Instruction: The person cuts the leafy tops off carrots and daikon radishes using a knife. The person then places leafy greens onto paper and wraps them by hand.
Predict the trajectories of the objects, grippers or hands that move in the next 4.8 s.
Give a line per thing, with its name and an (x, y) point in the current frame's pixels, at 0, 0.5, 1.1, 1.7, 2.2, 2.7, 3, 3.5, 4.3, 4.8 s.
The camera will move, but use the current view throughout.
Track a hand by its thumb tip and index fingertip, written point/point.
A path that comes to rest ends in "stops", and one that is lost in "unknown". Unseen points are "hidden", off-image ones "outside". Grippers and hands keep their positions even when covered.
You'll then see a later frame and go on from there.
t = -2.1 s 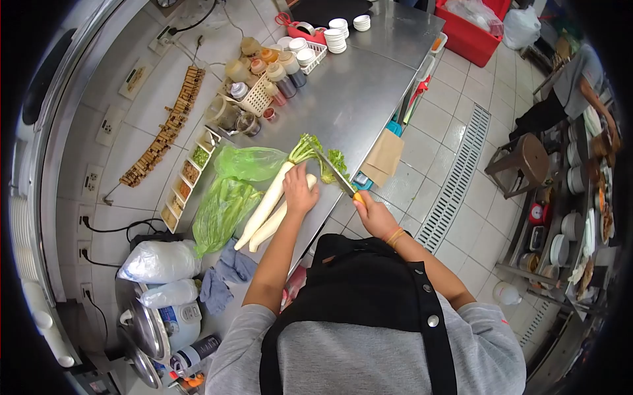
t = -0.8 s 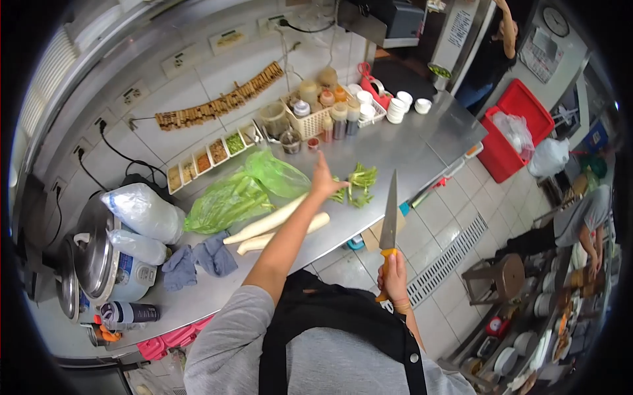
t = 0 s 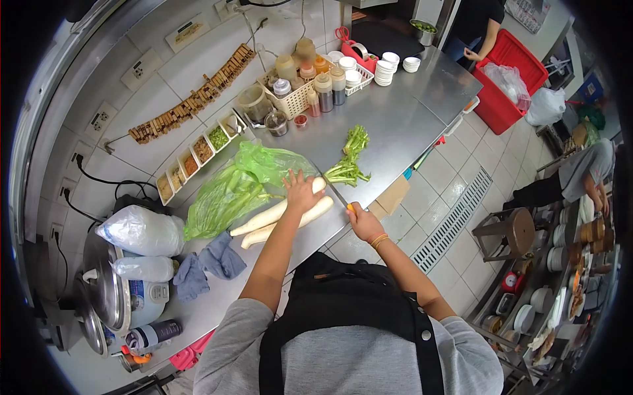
knife with orange handle: (338, 196) (332, 187) (360, 182) (404, 129) (368, 130) (356, 127) stops
leafy radish top: (355, 141) (355, 141) (355, 141) (355, 141) (355, 141) (331, 154) (337, 156) (356, 133) (278, 151) (277, 149)
leafy radish top: (345, 173) (345, 173) (345, 173) (348, 155) (271, 108) (242, 170) (310, 172) (323, 153) (264, 163) (265, 156)
small green plastic bag: (277, 164) (277, 164) (277, 164) (277, 164) (277, 164) (277, 164) (277, 164) (273, 158) (258, 150) (258, 150)
left hand: (324, 193)/(312, 178) (323, 192)/(310, 179) (322, 190)/(309, 175) (361, 155)/(360, 136) (269, 128)/(250, 128) (255, 185)/(238, 189) (340, 176)/(323, 153) (282, 157)/(266, 150) (258, 207)/(255, 204) (283, 250)/(269, 244)
right hand: (348, 211)/(353, 206) (341, 201)/(346, 199) (371, 196)/(365, 202) (417, 156)/(424, 131) (373, 145)/(373, 124) (328, 140)/(324, 141) (331, 151)/(321, 159) (348, 131)/(342, 129) (271, 165)/(266, 135) (274, 173)/(251, 148)

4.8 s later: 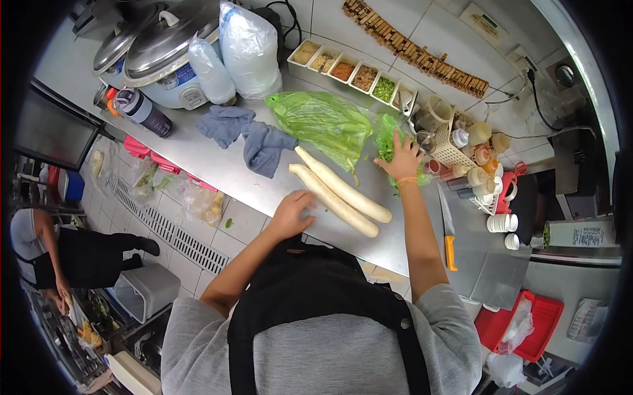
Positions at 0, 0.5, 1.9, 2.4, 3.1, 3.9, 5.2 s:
long white daikon radish: (343, 189) (340, 186) (318, 179) (205, 209) (133, 178) (117, 162) (138, 108)
long white daikon radish: (333, 202) (332, 200) (309, 196) (201, 225) (129, 187) (116, 173) (143, 114)
leafy radish top: (401, 158) (405, 169) stops
small steel pot: hidden hidden hidden (127, 102) (127, 102) (121, 104) (84, 194)
left hand: (314, 218)/(315, 202) (328, 209)/(359, 190) (307, 201)/(321, 178) (198, 238)/(193, 208) (105, 225)/(96, 220) (115, 124)/(114, 119) (88, 208)/(87, 207)
right hand: (380, 168)/(396, 135) (390, 190)/(398, 181) (327, 212)/(331, 168) (238, 241)/(217, 204) (136, 210)/(133, 181) (118, 180)/(117, 155) (139, 98)/(137, 93)

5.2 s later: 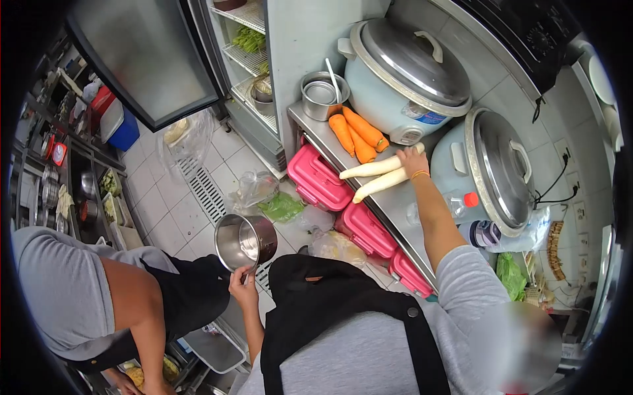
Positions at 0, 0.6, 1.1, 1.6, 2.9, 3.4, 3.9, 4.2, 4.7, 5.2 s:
long white daikon radish: (381, 166) (395, 183) stops
long white daikon radish: (388, 181) (396, 201) stops
large green plastic bag: (511, 275) (511, 275) (511, 275) (511, 275) (513, 286) (508, 294) (509, 297) (498, 297) (495, 300) (500, 302)
bunch of long leafy greens: (511, 276) (511, 276) (511, 276) (511, 276) (511, 276) (508, 295) (512, 301) (505, 300) (499, 310) (493, 312)
small steel pot: (244, 241) (352, 239) (460, 280) (461, 261) stops
left hand: (252, 271)/(248, 268) (326, 257)/(329, 248) (418, 267)/(422, 253) (399, 299)/(404, 291) (519, 294)/(521, 294) (527, 315)/(527, 313) (518, 295)/(526, 291) (510, 279)/(508, 274) (500, 285)/(502, 276) (503, 286)/(503, 284)
right hand: (404, 166)/(399, 153) (365, 251)/(362, 258) (461, 295)/(451, 299) (449, 326)/(435, 325) (505, 327)/(504, 325) (521, 305)/(526, 301) (516, 317)/(521, 313) (507, 325)/(509, 323) (508, 329)/(515, 319) (494, 334)/(505, 320)

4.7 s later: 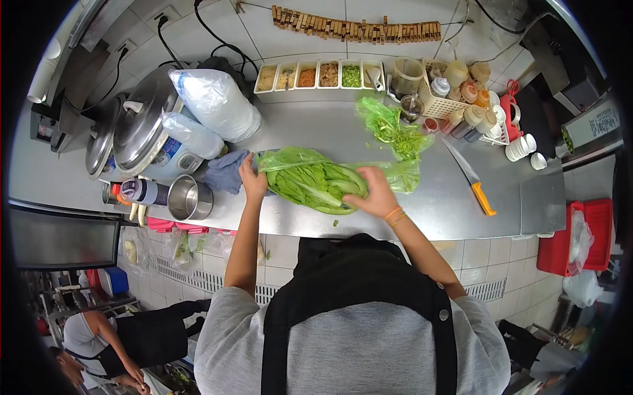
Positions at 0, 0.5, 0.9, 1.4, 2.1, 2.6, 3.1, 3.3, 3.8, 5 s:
knife with orange handle: (472, 178) (472, 178) (472, 178) (472, 178) (461, 190) (420, 194) (419, 188) stops
large green plastic bag: (331, 168) (325, 169) (334, 146) (333, 147) (333, 147) (333, 147) (333, 147) (333, 147) (333, 147) (345, 123)
bunch of long leafy greens: (315, 184) (304, 195) (309, 163) (316, 166) (316, 166) (316, 166) (316, 166) (316, 166) (316, 166) (364, 165)
sheet of brown paper: (433, 242) (433, 242) (433, 242) (433, 242) (441, 245) (492, 259) (551, 205) (516, 200) (471, 195) (476, 206)
left hand: (261, 164)/(252, 155) (252, 166)/(266, 160) (257, 120)/(263, 120) (372, 197)/(377, 180) (465, 216)/(477, 217) (419, 221)/(433, 222) (394, 229)/(405, 213) (356, 212)/(353, 196) (324, 205)/(309, 199) (319, 122)/(315, 121)
right hand: (347, 200)/(358, 171) (334, 222)/(349, 185) (329, 200)/(347, 162) (431, 258)/(431, 261) (441, 247)/(438, 252) (490, 276)/(494, 273) (544, 266)/(546, 259) (497, 240)/(502, 236) (452, 206)/(470, 200) (397, 186)/(372, 187)

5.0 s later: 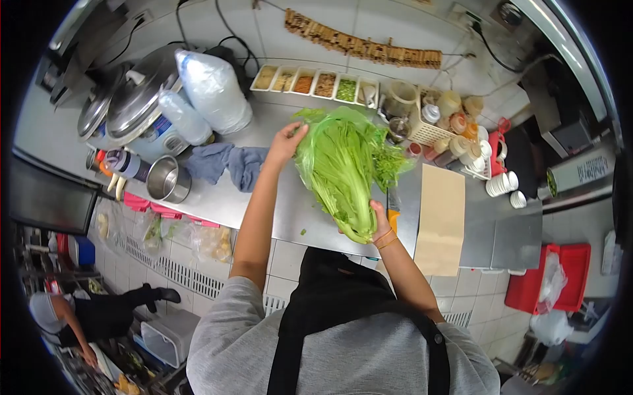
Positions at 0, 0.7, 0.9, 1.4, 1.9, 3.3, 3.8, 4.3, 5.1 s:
large green plastic bag: (331, 133) (316, 156) (324, 161) stops
bunch of long leafy greens: (341, 176) (465, 207) (500, 218) (468, 230) (441, 256) (443, 237) (442, 238) (446, 246) (437, 247)
loose green leaves: hidden (352, 161) (352, 161) (352, 161) (352, 161) (338, 146) (344, 112) (503, 248) (478, 243)
left hand: (306, 127)/(303, 126) (265, 104)/(259, 105) (352, 152)/(351, 150) (424, 236)/(423, 235) (423, 245)/(427, 238) (354, 166)/(357, 163) (346, 100)/(338, 98) (487, 238)/(501, 228) (466, 252)/(472, 246)
right hand: (370, 201)/(345, 198) (482, 266)/(454, 233) (510, 270)/(488, 237) (501, 270)/(483, 240) (475, 267)/(464, 242) (451, 269)/(453, 250) (450, 269)/(453, 250) (451, 269)/(455, 250) (448, 270)/(459, 256)

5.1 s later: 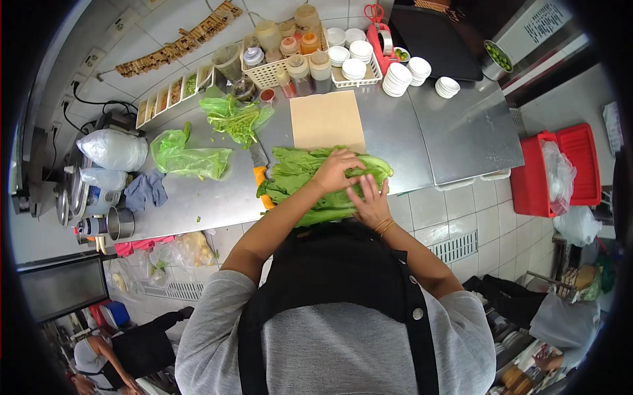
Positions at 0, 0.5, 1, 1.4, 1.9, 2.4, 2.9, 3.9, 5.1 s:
bunch of long leafy greens: (318, 186) (304, 155) (310, 144) (309, 138) (309, 157) (307, 165) (310, 179) (308, 182) (320, 163)
sheet of brown paper: (327, 138) (329, 139) (331, 143) (328, 139) (326, 158) (324, 163) (328, 174) (328, 185) (329, 167)
left hand: (358, 179)/(361, 168) (345, 188)/(346, 152) (328, 166)/(336, 121) (336, 130)/(326, 96) (301, 136)/(292, 115) (304, 142)/(297, 138) (313, 152)/(304, 148) (310, 161)/(309, 155) (379, 195)/(378, 189)
right hand: (352, 206)/(347, 188) (349, 163)/(348, 137) (345, 146)/(341, 104) (343, 156)/(332, 114) (339, 165)/(324, 135) (317, 170)/(297, 150) (321, 185)/(313, 166) (314, 170)/(331, 158) (346, 187)/(347, 157)

